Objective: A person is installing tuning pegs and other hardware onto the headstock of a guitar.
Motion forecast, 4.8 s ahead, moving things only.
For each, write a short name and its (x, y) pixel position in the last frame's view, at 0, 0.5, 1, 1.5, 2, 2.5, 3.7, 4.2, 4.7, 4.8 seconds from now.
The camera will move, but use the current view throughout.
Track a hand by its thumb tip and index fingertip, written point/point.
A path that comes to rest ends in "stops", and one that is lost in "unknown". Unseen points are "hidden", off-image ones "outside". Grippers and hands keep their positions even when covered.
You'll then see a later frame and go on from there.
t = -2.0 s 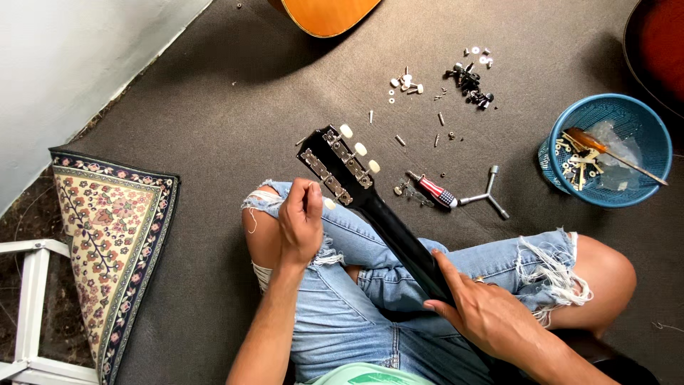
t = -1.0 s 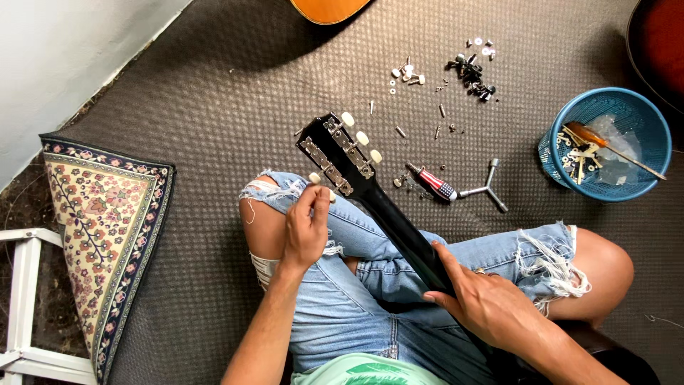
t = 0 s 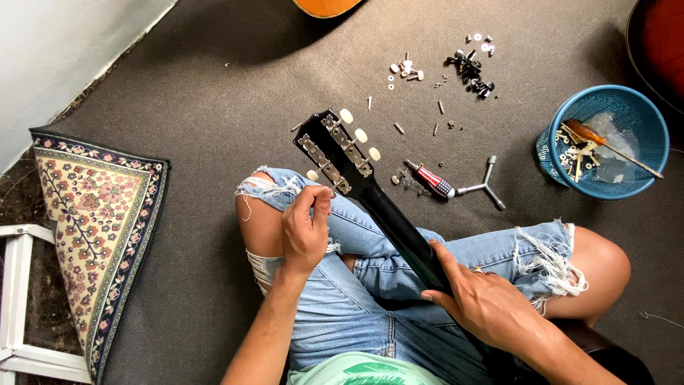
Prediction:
left hand: (325, 194)/(330, 198) (324, 193)/(331, 201) (329, 195)/(328, 190) (327, 195)/(329, 194) (311, 132)/(305, 128) (353, 125)/(343, 127) (368, 165)/(364, 156) (363, 167)/(364, 169) (277, 124)/(276, 105) (273, 145)/(274, 126)

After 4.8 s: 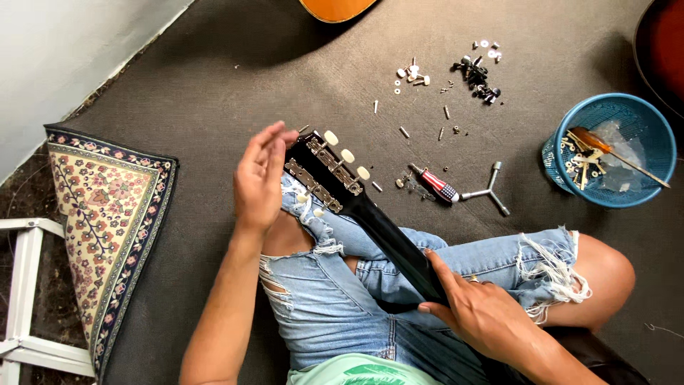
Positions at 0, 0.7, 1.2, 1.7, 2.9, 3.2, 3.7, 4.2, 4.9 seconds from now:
black acoustic guitar: (403, 250) (401, 249) (407, 274) (409, 274) (412, 277) (411, 281) (409, 275) (431, 268) (413, 273)
small metal tuner post: (376, 186) (376, 186) (376, 186) (376, 186) (376, 186) (381, 186) (428, 152) (519, 216) (661, 354)
left hand: (282, 145)/(283, 126) (305, 169)/(291, 141) (299, 187)/(286, 162) (304, 183)/(292, 158) (308, 179)/(295, 155) (304, 180)/(290, 153) (299, 180)/(271, 151) (310, 144)/(257, 120) (280, 163)/(241, 148)
right hand: (422, 309)/(430, 251) (420, 303)/(429, 250) (454, 263)/(448, 221) (415, 174)/(411, 170) (393, 166)/(392, 164) (382, 193)/(383, 188) (423, 156)/(421, 154) (527, 222)/(520, 220) (670, 369)/(660, 354)

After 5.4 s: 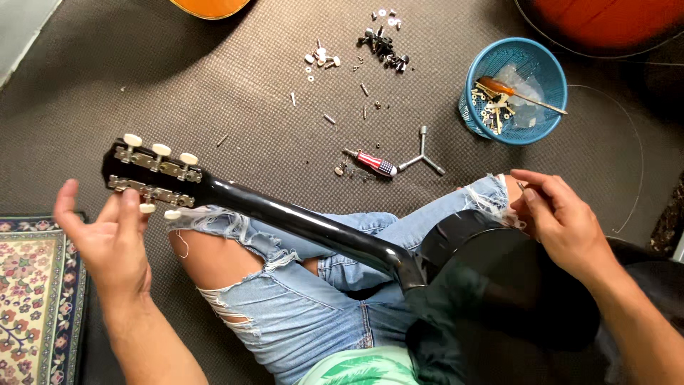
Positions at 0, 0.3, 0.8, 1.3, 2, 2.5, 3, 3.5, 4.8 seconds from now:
black acoustic guitar: (347, 242) (345, 237) (352, 227) stops
small metal tuner post: (522, 184) (497, 165) (395, 149) (335, 117) (299, 153) (299, 148) (299, 148) (302, 152) (318, 131)
left hand: (129, 193)/(78, 183) (166, 190)/(127, 179) (291, 158)/(280, 146) (334, 126)/(333, 113) (298, 156)/(300, 152) (298, 150)/(297, 146) (301, 151)/(297, 146) (305, 155)/(299, 148) (315, 134)/(315, 128)
right hand: (529, 192)/(512, 179) (502, 173)/(496, 161) (398, 158)/(394, 143) (341, 121)/(335, 116) (386, 99)/(378, 92) (380, 100)/(375, 93) (354, 123)/(335, 122) (352, 130)/(351, 131) (329, 104)/(326, 93)

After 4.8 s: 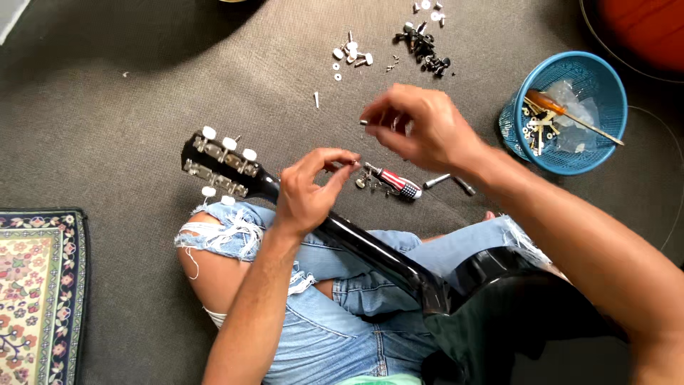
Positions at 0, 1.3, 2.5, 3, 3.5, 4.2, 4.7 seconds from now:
small metal tuner post: (356, 164) (363, 184) (362, 187) (361, 187) (361, 190) (362, 189) hidden
left hand: (352, 166)/(352, 161) (369, 183)/(366, 182) (370, 185)/(364, 184) (369, 184)/(366, 183) (369, 183)/(363, 184) (370, 183)/(364, 184) (296, 154)/(302, 151)
right hand: (372, 132)/(369, 120) (368, 185)/(362, 184) (365, 190)/(363, 189) (365, 189)/(363, 189) (361, 196)/(362, 188) (359, 195)/(361, 186) (394, 159)/(393, 155)

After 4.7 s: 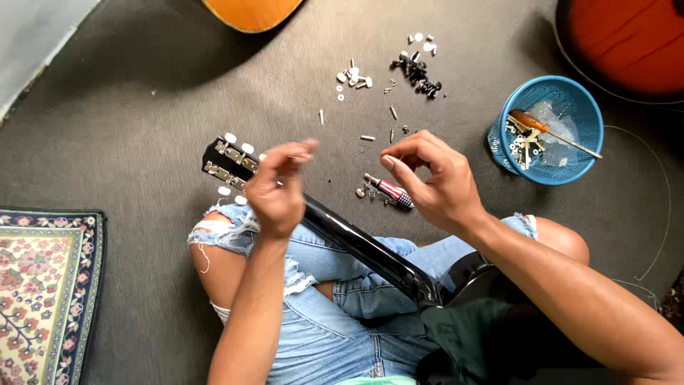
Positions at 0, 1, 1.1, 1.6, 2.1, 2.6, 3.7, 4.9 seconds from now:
black acoustic guitar: (374, 257) (374, 267) (373, 267) (364, 283) (370, 269) (379, 259) stops
American flag stubby screwdriver: (392, 192) (392, 192) (392, 192) (392, 192) (392, 192) (392, 192) (412, 165) (433, 202)
loose metal tuner plate with white knob: (374, 195) (374, 195) (374, 195) (374, 195) (374, 195) (374, 195) (378, 189) (382, 182)
left hand: (302, 155)/(307, 151) (284, 218)/(287, 212) (281, 219)/(286, 215) (260, 259)/(267, 249) (292, 238)/(295, 234) (320, 225)/(317, 218) (368, 188)/(367, 182) (374, 203)/(374, 182)
right hand: (386, 159)/(385, 156) (399, 200)/(397, 192) (405, 203)/(400, 195) (383, 159)/(385, 152) (390, 166)/(387, 166) (394, 168)/(391, 165) (415, 177)/(422, 170) (423, 209)/(434, 189)

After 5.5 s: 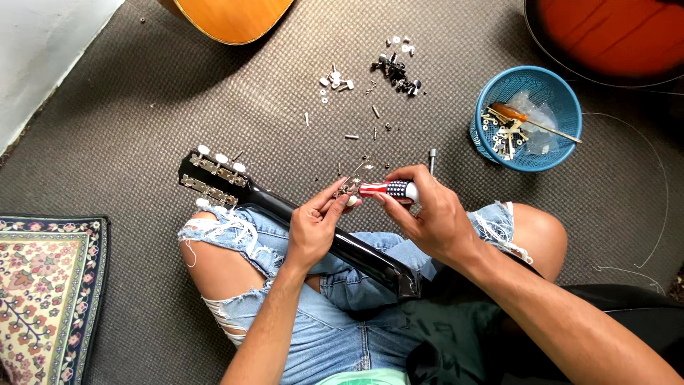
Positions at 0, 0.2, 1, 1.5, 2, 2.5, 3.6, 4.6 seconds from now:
American flag stubby screwdriver: (387, 189) (386, 189) (381, 196) (384, 197) (385, 194) (386, 192) (377, 200) (374, 205)
loose metal tuner plate with white knob: (353, 179) (354, 179) (355, 180) (357, 180) (356, 181) (355, 178) (338, 186) (340, 186)
left hand: (344, 198)/(344, 175) (345, 199)/(345, 176) (345, 202)/(346, 179) (346, 202)/(348, 181) (344, 201)/(347, 178) (343, 199)/(344, 176) (341, 197)/(327, 169) (338, 195)/(327, 170)
right hand: (381, 199)/(389, 179) (382, 200)/(389, 179) (381, 205)/(380, 184) (375, 214)/(390, 171) (379, 209)/(383, 172) (384, 201)/(388, 165) (371, 212)/(374, 178) (366, 220)/(368, 180)

